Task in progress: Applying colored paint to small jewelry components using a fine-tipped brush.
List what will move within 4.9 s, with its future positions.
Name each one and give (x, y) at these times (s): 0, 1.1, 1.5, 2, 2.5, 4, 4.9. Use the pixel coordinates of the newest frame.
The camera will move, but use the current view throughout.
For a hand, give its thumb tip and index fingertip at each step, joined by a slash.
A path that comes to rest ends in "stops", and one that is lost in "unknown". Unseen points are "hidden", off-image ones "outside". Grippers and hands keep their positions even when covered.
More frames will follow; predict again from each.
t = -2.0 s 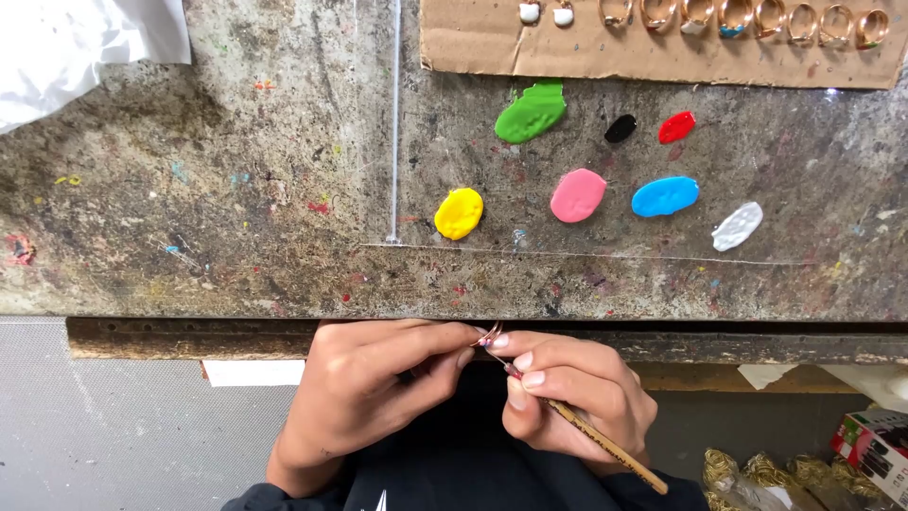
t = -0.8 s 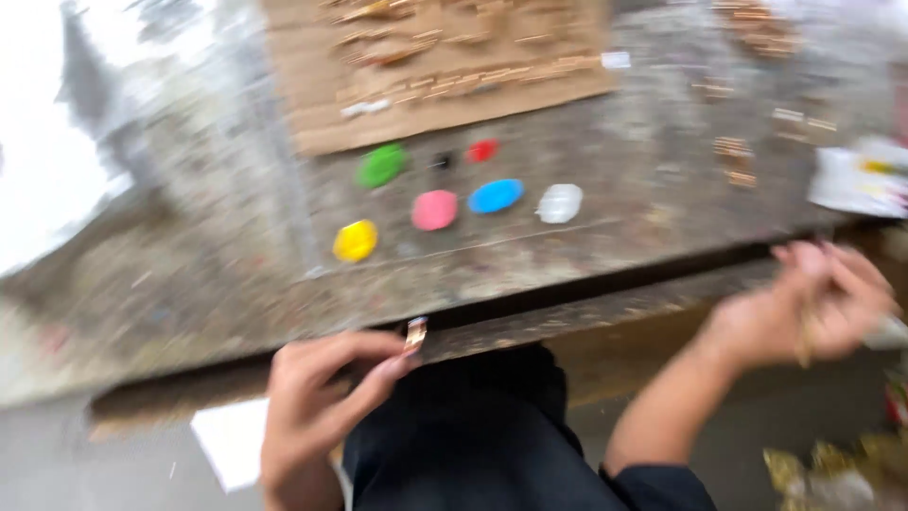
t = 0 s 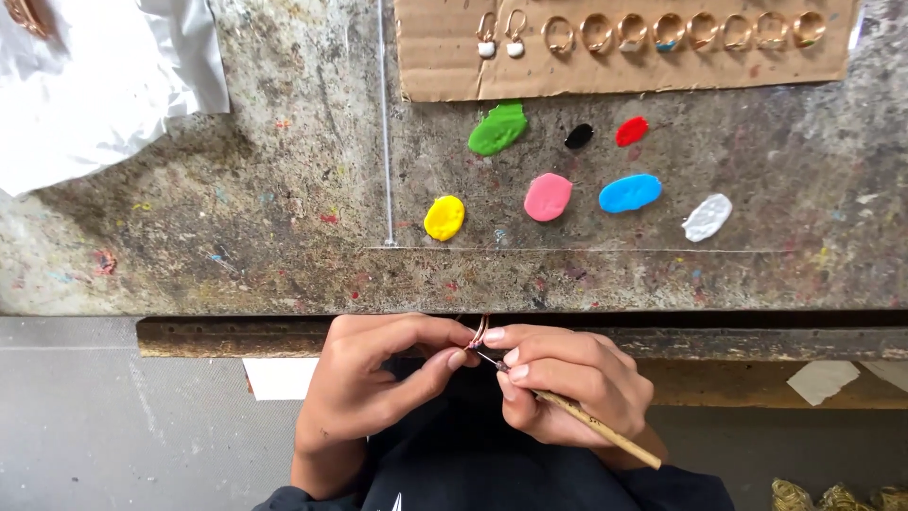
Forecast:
fine-tipped wooden brush: (575, 412) (566, 398) (566, 395) (564, 395) (564, 397) (562, 399) (568, 406)
right hand: (504, 371)/(517, 376) (496, 361)/(508, 360) (498, 361)/(510, 357) (496, 360)/(512, 357) (497, 361)/(513, 359) (497, 366)/(509, 363) (504, 382)/(524, 372)

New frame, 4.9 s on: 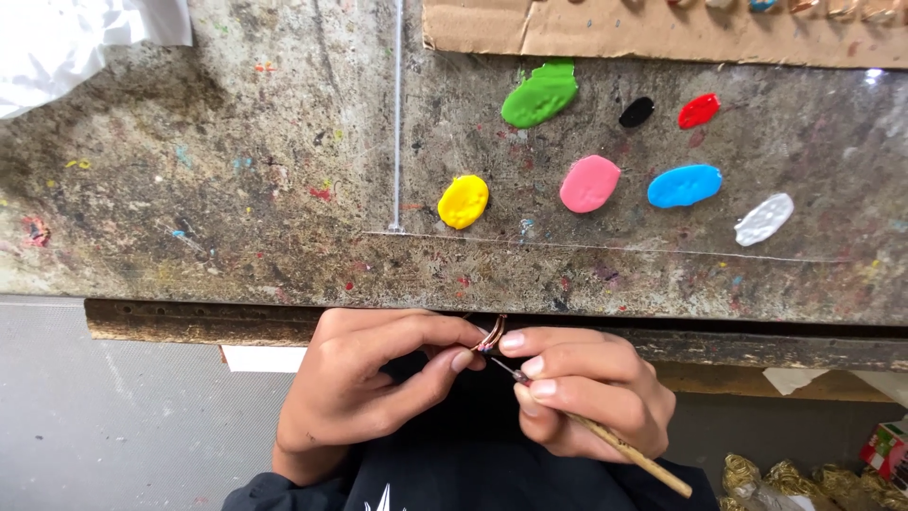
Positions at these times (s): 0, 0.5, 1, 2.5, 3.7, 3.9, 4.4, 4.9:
small rose-gold bangle: (491, 334) (483, 356) (474, 354) (434, 325) (435, 328) (435, 328) (434, 331) (431, 341)
fine-tipped wooden brush: (599, 430) (845, 373) (771, 251) (563, 424) (564, 420) (563, 420) (562, 422) (576, 424)
left hand: (468, 356)/(479, 342) (454, 382)/(472, 369) (450, 389)/(464, 379) (416, 367)/(425, 349) (414, 366)/(426, 353) (413, 368)/(426, 352) (413, 369)/(426, 356) (414, 383)/(427, 368)
right hand: (523, 397)/(547, 387) (771, 289)/(794, 291) (689, 181)/(716, 185) (476, 383)/(498, 384) (478, 387)/(499, 378) (478, 383)/(499, 381) (474, 384)/(499, 383) (487, 397)/(507, 395)

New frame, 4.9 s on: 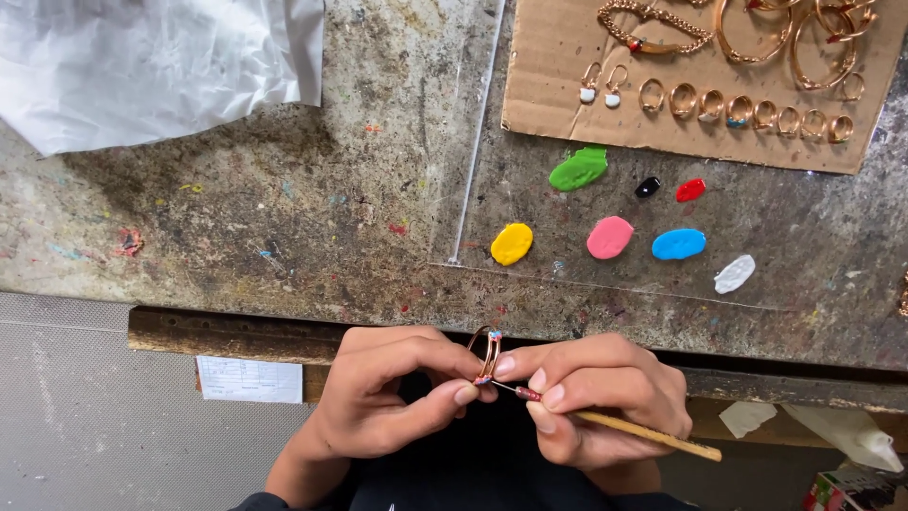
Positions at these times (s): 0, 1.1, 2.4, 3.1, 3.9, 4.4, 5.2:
small rose-gold bangle: (487, 355) (488, 355) (487, 354) (486, 355) (482, 371) (469, 429) (550, 476)
fine-tipped wooden brush: (610, 422) (608, 423) (607, 423) (605, 423) (619, 465) outside (649, 479)
left hand: (473, 389)/(483, 378) (474, 387)/(484, 378) (473, 385)/(482, 374) (473, 388)/(482, 377) (468, 407)/(477, 393) (488, 471)/(477, 450) outside
right hand: (537, 400)/(551, 400) (535, 405)/(546, 401) (534, 404)/(547, 400) (532, 414)/(544, 404) (569, 430)/(550, 405) (492, 459)/outside (576, 443)/(610, 431)

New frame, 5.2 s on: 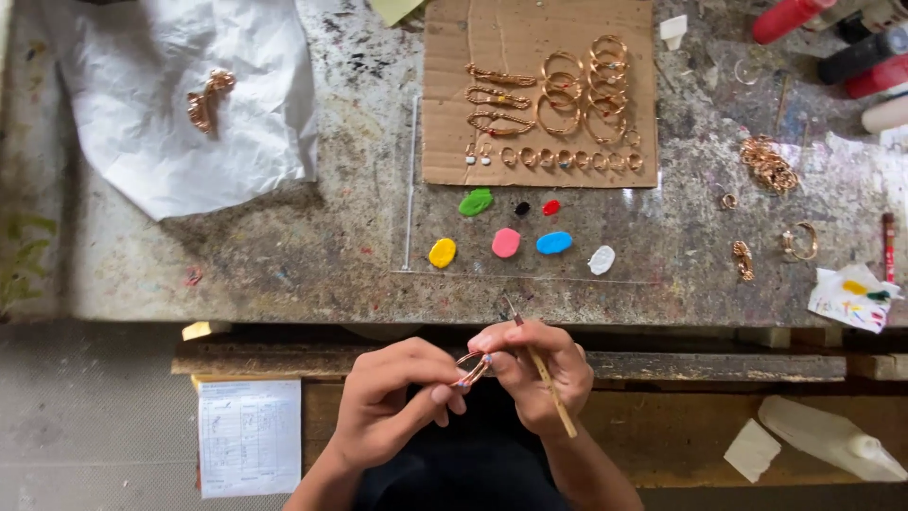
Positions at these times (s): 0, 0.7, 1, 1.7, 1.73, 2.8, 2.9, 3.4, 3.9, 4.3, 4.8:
small rose-gold bangle: (472, 369) (435, 309) (430, 293) (423, 291) stops
fine-tipped wooden brush: (542, 369) (579, 197) (572, 196) (501, 332) stops
left hand: (451, 386)/(468, 383) (427, 331)/(434, 318) (423, 314)/(428, 304) (420, 308)/(421, 297) stops
right hand: (494, 357)/(510, 339) (542, 195)/(551, 187) (534, 195)/(542, 187) (453, 314)/(465, 313) (452, 315)/(465, 313) (451, 317)/(464, 314) (451, 318)/(464, 312) (449, 320)/(462, 314) (451, 324)/(465, 314) stops

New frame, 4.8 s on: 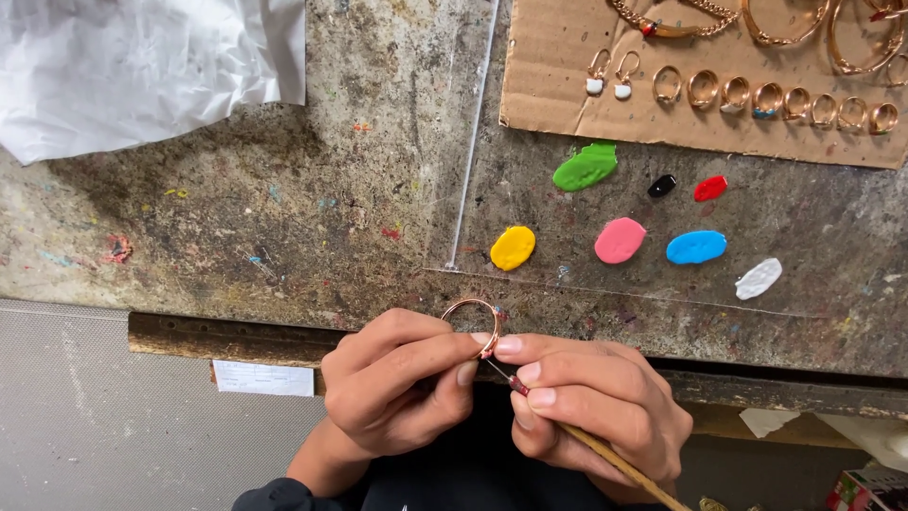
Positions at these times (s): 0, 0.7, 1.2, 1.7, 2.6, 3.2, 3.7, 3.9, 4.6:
small rose-gold bangle: (471, 326) (474, 329) (478, 350) (475, 371) (459, 345) (454, 339) (448, 329) stops
fine-tipped wooden brush: (592, 443) (593, 447) (617, 472) (608, 442) (832, 280) (725, 492) (579, 446) (578, 444) (572, 440)
left hand: (470, 360)/(476, 339) (471, 362)/(476, 342) (470, 372)/(474, 357) (465, 393)/(473, 375) (446, 370)/(452, 353) (448, 361)/(447, 343) stops
right hand: (514, 405)/(543, 399) (517, 402)/(550, 403) (557, 439)/(551, 405) (483, 396)/(537, 351) (728, 240)/(754, 231) (624, 484)/(596, 402) (490, 394)/(519, 394) stops

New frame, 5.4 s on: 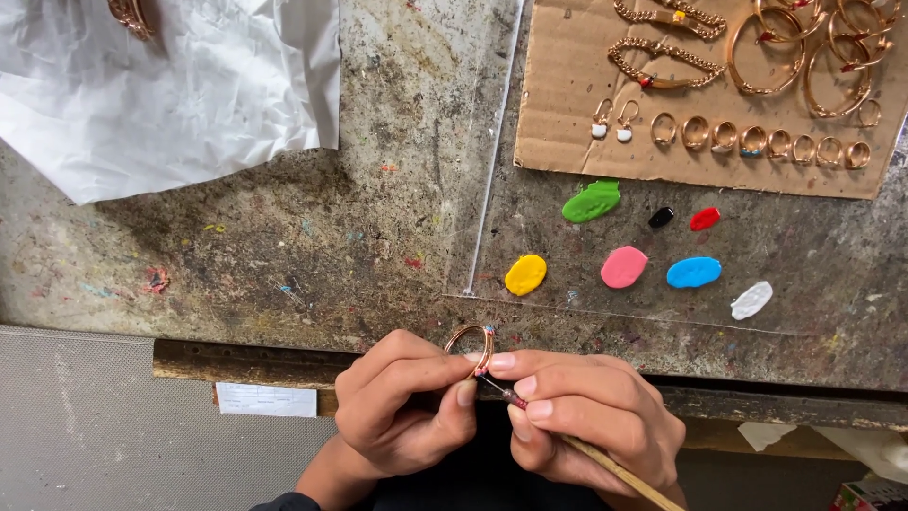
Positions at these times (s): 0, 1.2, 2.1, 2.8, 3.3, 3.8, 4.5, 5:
small rose-gold bangle: (470, 349) (471, 350) (472, 353) (441, 335) (493, 361) (479, 361) (479, 352) (480, 353)
fine-tipped wooden brush: (589, 450) (585, 451) (600, 476) outside outside (633, 481) (617, 455) (615, 453)
left hand: (470, 381)/(468, 363) (472, 380)/(466, 364) (468, 384)/(465, 366) (434, 345)/(445, 375) (482, 378)/(483, 377) (480, 391)/(472, 375) (482, 386)/(476, 366) (484, 384)/(478, 367)
right hand: (511, 408)/(539, 409) (509, 412)/(537, 412) (534, 447)/(556, 438) outside outside/(907, 465) (551, 433)/(562, 434) (538, 415)/(553, 416) (532, 415)/(551, 416)

